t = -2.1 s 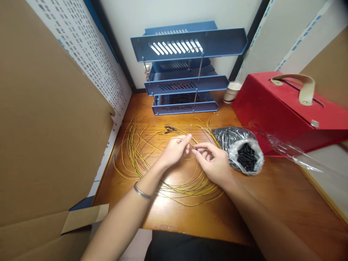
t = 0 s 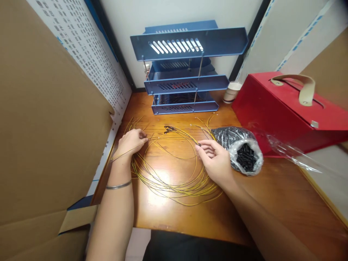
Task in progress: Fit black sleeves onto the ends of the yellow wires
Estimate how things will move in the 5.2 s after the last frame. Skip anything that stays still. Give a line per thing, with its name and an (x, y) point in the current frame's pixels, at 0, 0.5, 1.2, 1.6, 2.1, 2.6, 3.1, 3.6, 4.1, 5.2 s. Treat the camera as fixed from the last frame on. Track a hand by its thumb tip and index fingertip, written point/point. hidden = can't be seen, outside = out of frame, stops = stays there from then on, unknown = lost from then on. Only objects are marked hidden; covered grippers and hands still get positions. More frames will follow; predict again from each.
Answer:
yellow wire: (157, 144) (156, 144) (157, 145) (152, 136) (156, 134) (161, 145) (158, 140) (157, 135) (158, 126) (158, 125)
left hand: (147, 139)/(145, 138) (145, 130)/(144, 130) (151, 144)/(149, 145) (148, 139)/(147, 140) (152, 132)/(150, 128) (195, 138)/(191, 153) (196, 135)/(189, 151) (197, 136)/(190, 152) (186, 128)/(184, 144) (188, 130)/(186, 146)

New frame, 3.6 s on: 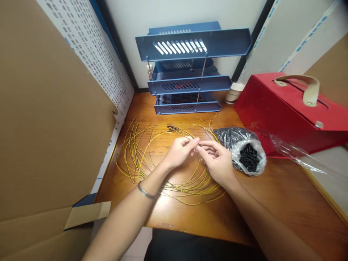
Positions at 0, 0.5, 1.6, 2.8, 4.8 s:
yellow wire: (161, 134) (162, 125) (162, 125) (161, 126) (170, 84)
small black sleeve: (199, 146) (199, 145) (198, 147) (257, 149) hidden
left hand: (201, 136)/(193, 152) (190, 127)/(187, 143) (191, 130)/(189, 146) (188, 130)/(187, 144) (212, 92)/(204, 112)
right hand: (196, 147)/(197, 145) (196, 148)/(198, 145) (194, 150)/(196, 147) (254, 150)/(258, 147) (238, 65)/(197, 104)

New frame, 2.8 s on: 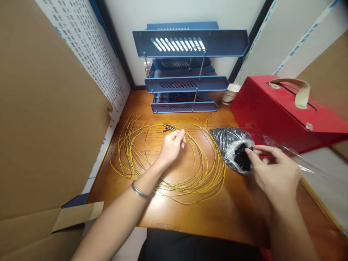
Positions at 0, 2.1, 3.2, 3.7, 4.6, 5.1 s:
yellow wire: (158, 125) (168, 80) (181, 85) (169, 113) (230, 158) (227, 157)
left hand: (185, 129)/(184, 144) (210, 90)/(201, 111) (154, 91)/(141, 80) (155, 57)/(150, 62) (156, 128)/(148, 128) (153, 133)/(152, 133)
right hand: (249, 150)/(252, 147) (237, 63)/(195, 103) (222, 87)/(221, 98) (207, 104)/(212, 113) (218, 138)/(217, 140) (215, 137)/(215, 138)

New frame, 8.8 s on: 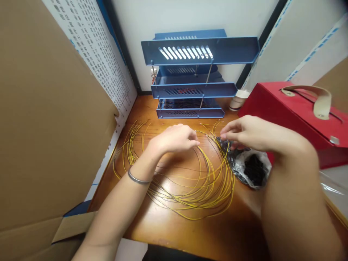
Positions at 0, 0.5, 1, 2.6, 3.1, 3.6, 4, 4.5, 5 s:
yellow wire: (224, 161) (230, 165) (228, 166) (221, 168) (221, 168) (221, 168) (220, 161) (221, 159) (222, 159)
small black sleeve: hidden hidden hidden (177, 133) (178, 132) (190, 133) (191, 127) stops
left hand: (199, 144)/(196, 146) (237, 188)/(219, 189) (190, 148)/(183, 148) (174, 133)/(177, 132) (176, 133)/(180, 133) (187, 134)/(191, 133) (190, 126)/(190, 129) (190, 127)/(193, 130) (189, 127)/(194, 128)
right hand: (220, 136)/(220, 137) (221, 147)/(223, 155) (219, 149)/(228, 153) unknown

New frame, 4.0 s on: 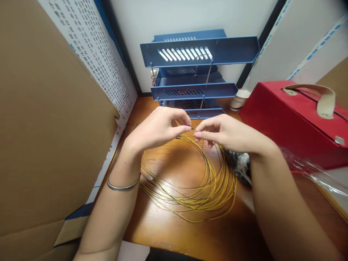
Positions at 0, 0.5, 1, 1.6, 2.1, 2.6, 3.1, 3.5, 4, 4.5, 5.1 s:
small black sleeve: (192, 128) (191, 129) (191, 129) (191, 129) (193, 128) (191, 126) (192, 125) (190, 124) (192, 128) (195, 131) (201, 132)
left hand: (191, 128)/(191, 130) (191, 129)/(193, 132) (189, 129)/(195, 130) (190, 133)/(195, 131) (192, 130)/(197, 128) (192, 129)/(196, 127) (193, 128)/(197, 126) (191, 127)/(194, 127) (192, 130)/(196, 130) (190, 133)/(199, 132) (198, 132)/(206, 134)
right hand: (195, 137)/(196, 142) (194, 132)/(198, 140) (193, 133)/(198, 135) (195, 133)/(199, 135) (195, 133)/(200, 135) (195, 129)/(198, 132) (193, 129)/(198, 131) (194, 130)/(198, 132) (194, 135)/(197, 135) stops

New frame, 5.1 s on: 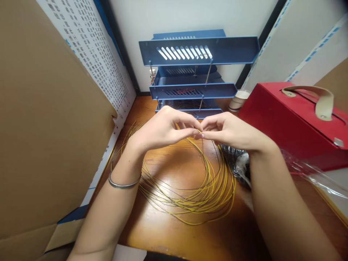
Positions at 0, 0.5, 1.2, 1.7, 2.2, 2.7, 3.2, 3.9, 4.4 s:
small black sleeve: (200, 133) (203, 134) (206, 130) (208, 132) (205, 131) (198, 128) (201, 127) (200, 128) (205, 123)
left hand: (197, 132)/(205, 134) (203, 139)/(204, 138) (207, 130)/(208, 132) (211, 135)/(211, 135) (215, 139)/(208, 137) (202, 137)/(213, 120) (191, 127)/(199, 125) (208, 140)/(195, 147) (205, 135)/(198, 139)
right hand: (195, 137)/(195, 137) (196, 138)/(194, 137) (194, 141)/(195, 142) (196, 144)/(194, 142) (194, 144)/(194, 141) (195, 137)/(194, 135) (198, 135)/(199, 134) (197, 132)/(196, 130) (201, 130)/(204, 126)

